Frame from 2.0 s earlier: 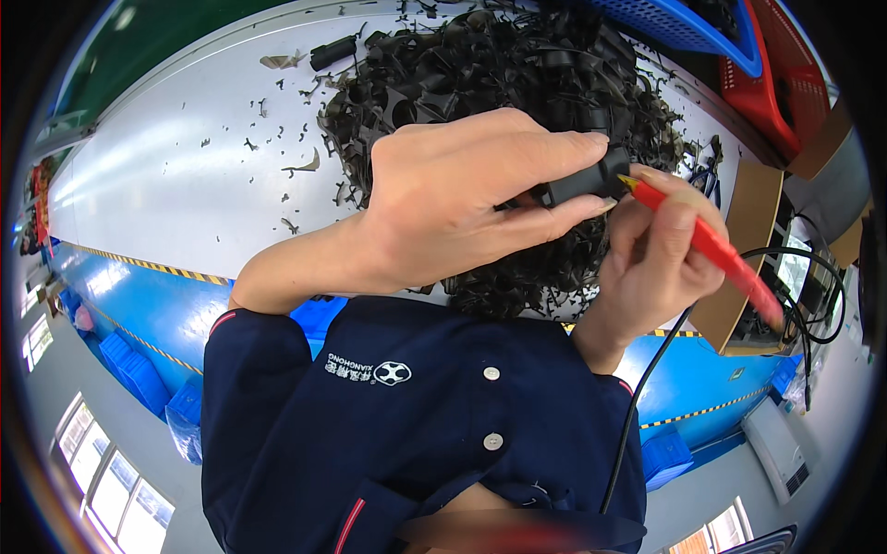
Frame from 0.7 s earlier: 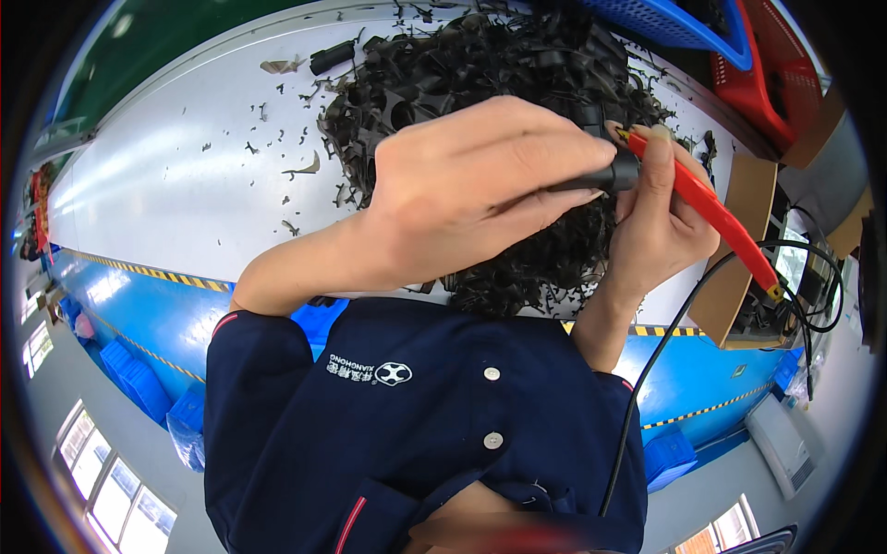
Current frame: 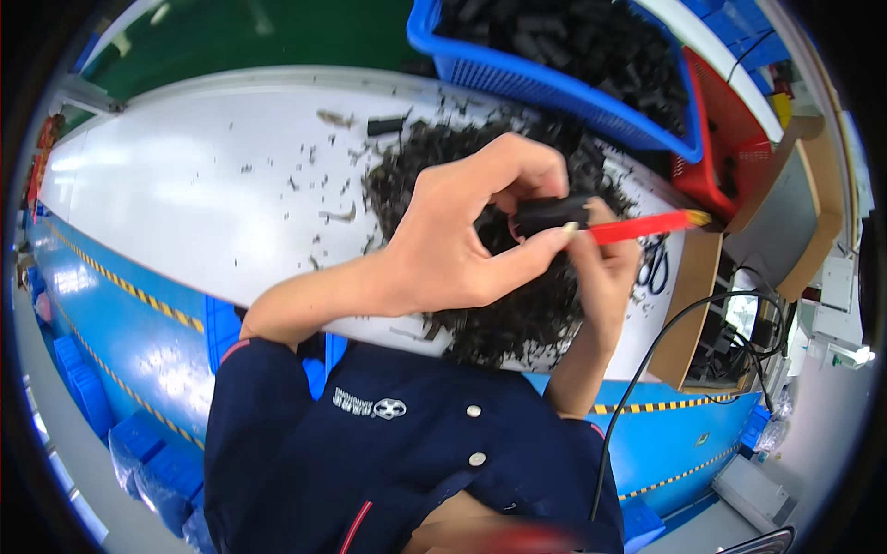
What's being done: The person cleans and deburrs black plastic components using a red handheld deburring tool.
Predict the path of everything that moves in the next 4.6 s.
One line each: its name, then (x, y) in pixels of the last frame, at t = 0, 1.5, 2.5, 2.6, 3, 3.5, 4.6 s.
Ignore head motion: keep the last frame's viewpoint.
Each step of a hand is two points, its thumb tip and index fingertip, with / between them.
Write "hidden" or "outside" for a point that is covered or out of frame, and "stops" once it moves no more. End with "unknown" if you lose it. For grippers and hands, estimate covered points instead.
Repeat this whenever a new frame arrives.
red deburring tool: (640, 227) (680, 276) (678, 220) (655, 196) (679, 180) hidden (690, 211)
cluster of black molded components: hidden (577, 214) (570, 130) (572, 130) (610, 163) (684, 203) (572, 146)
left hand: (552, 236)/(555, 186) (635, 57)/(625, 53) (564, 121)/(575, 93) (565, 127)/(575, 91) (559, 105)/(575, 80) (568, 239)/(602, 185) (576, 160)/(567, 128)
right hand: (575, 228)/(567, 235) (675, 246)/(651, 241) (646, 189)/(620, 185) (615, 173)/(596, 167) (667, 162)/(640, 161) (732, 196)/(708, 150) (681, 202)/(655, 165)

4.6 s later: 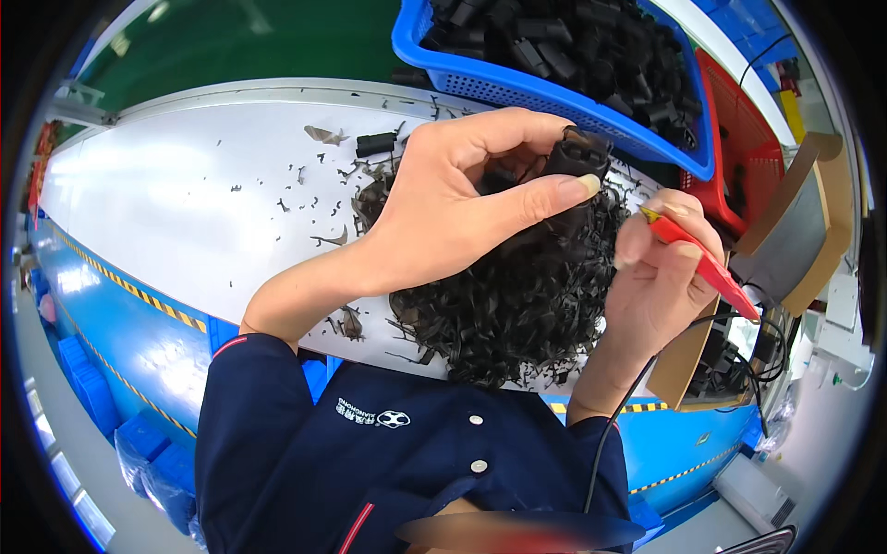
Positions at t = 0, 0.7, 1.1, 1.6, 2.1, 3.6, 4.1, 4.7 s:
red deburring tool: (701, 263) (654, 301) (646, 297) (681, 305) (667, 288) (668, 275) (663, 287) (675, 284)
cluster of black molded components: (575, 180) (574, 213) (574, 235) (588, 238) (576, 266) hidden hidden hidden
black plastic component: hidden hidden hidden hidden hidden (588, 265) (585, 265) (588, 213)
left hand: (578, 198)/(569, 157) (566, 217)/(567, 185) (560, 266)/(549, 252) (576, 208)/(558, 223) (575, 294)/(571, 275) (555, 285)/(609, 222) (544, 272)/(608, 223) (590, 240)/(591, 206)
right hand: (693, 254)/(668, 206) (603, 215)/(625, 202) (600, 194)/(626, 186) (650, 200)/(670, 196) (639, 205)/(653, 204) (672, 257)/(626, 255) (644, 267)/(621, 259) (680, 267)/(648, 239)

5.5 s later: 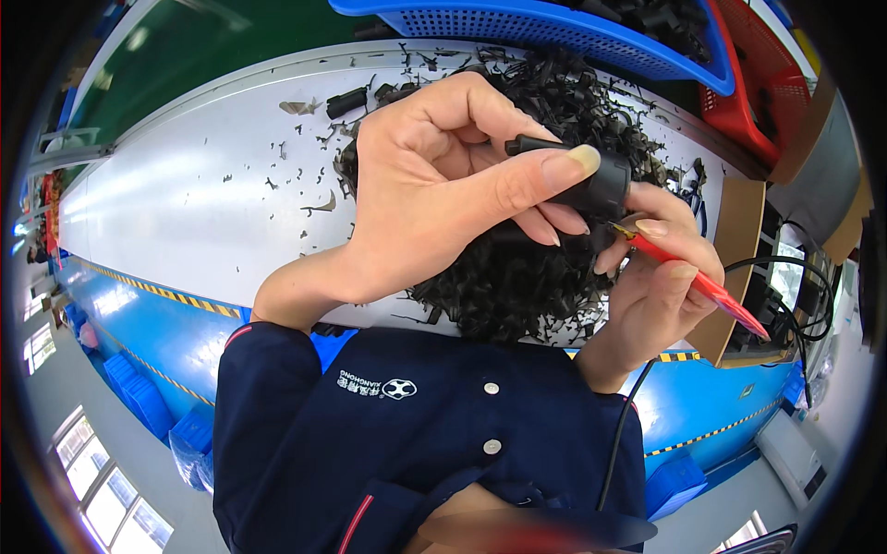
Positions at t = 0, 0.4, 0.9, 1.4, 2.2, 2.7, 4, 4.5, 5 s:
red deburring tool: (690, 277) (700, 273) (698, 226) (695, 245) (701, 240) (698, 240) (704, 276) (746, 208) (672, 271)
black plastic component: (575, 176) (581, 183) (576, 176) (580, 197) (578, 189) (582, 191) (624, 161) (522, 190) (546, 204)
left hand: (559, 150)/(539, 147) (563, 158)/(548, 151) (555, 206)/(589, 147) (553, 208)/(595, 164) (550, 207)/(587, 154) (549, 204)/(585, 159) (558, 193)/(609, 164) (495, 203)/(524, 186) (491, 234)/(520, 175)
right hand: (686, 273)/(641, 219) (687, 248)/(650, 206) (700, 208)/(651, 191) (696, 232)/(648, 198) (715, 230)/(661, 202) (708, 231)/(656, 208) (694, 280)/(641, 252) (744, 221)/(717, 250) (589, 236)/(588, 211)

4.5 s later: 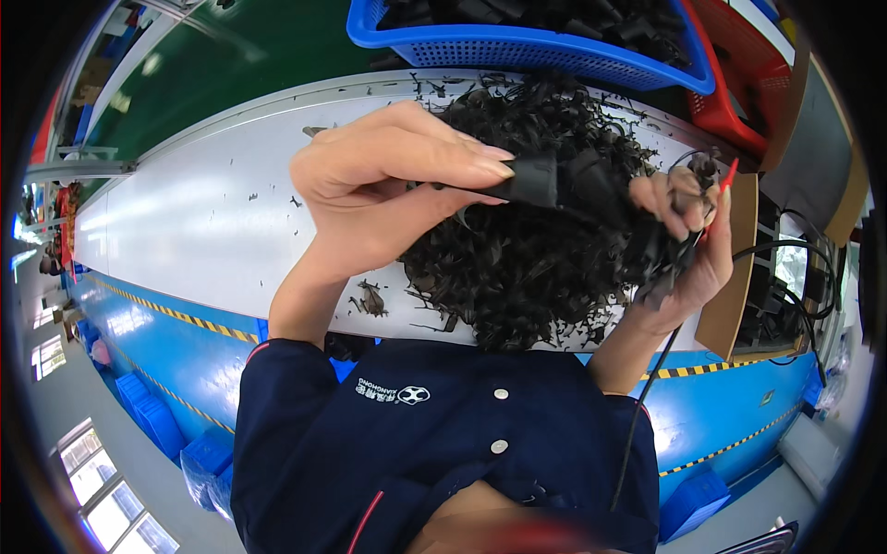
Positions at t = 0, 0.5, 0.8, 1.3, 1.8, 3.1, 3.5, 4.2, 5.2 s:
red deburring tool: (723, 187) (657, 248) (685, 246) (669, 241) (667, 233) (662, 249) (661, 226) (661, 216) (744, 244)
black plastic component: (516, 181) (535, 190) (549, 191) (556, 200) (564, 198) (576, 201) (554, 201) (484, 17) hidden
left hand: (496, 197)/(515, 174) (494, 221)/(511, 166) (506, 216)/(530, 168) (523, 226)/(545, 182) (531, 224)/(550, 183) (529, 221)/(553, 211) (531, 220)/(539, 163) (486, 32)/(462, 14) (633, 179)/(622, 158)
right hand: (724, 200)/(702, 229) (582, 226)/(579, 205) (656, 237)/(629, 199) (686, 250)/(619, 226) (671, 225)/(620, 207) (619, 182)/(618, 170) (637, 207)/(612, 203) (614, 187)/(597, 193) (766, 234)/(729, 169)

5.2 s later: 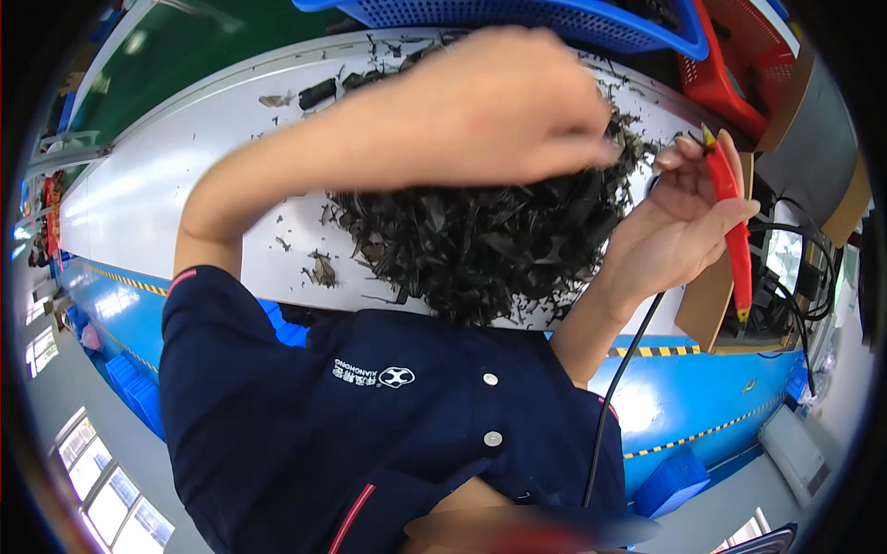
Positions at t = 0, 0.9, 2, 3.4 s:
red deburring tool: (732, 222) (668, 136) (606, 175) (656, 204)
black plastic component: hidden (542, 156) (479, 120) (497, 204)
left hand: (593, 138)/(580, 113) (443, 142)/(481, 123) (470, 139)/(466, 48) (501, 238)/(548, 161)
right hand: (759, 212)/(715, 132) (681, 99)/(587, 59) (600, 146)/(539, 110) (610, 114)/(611, 103)

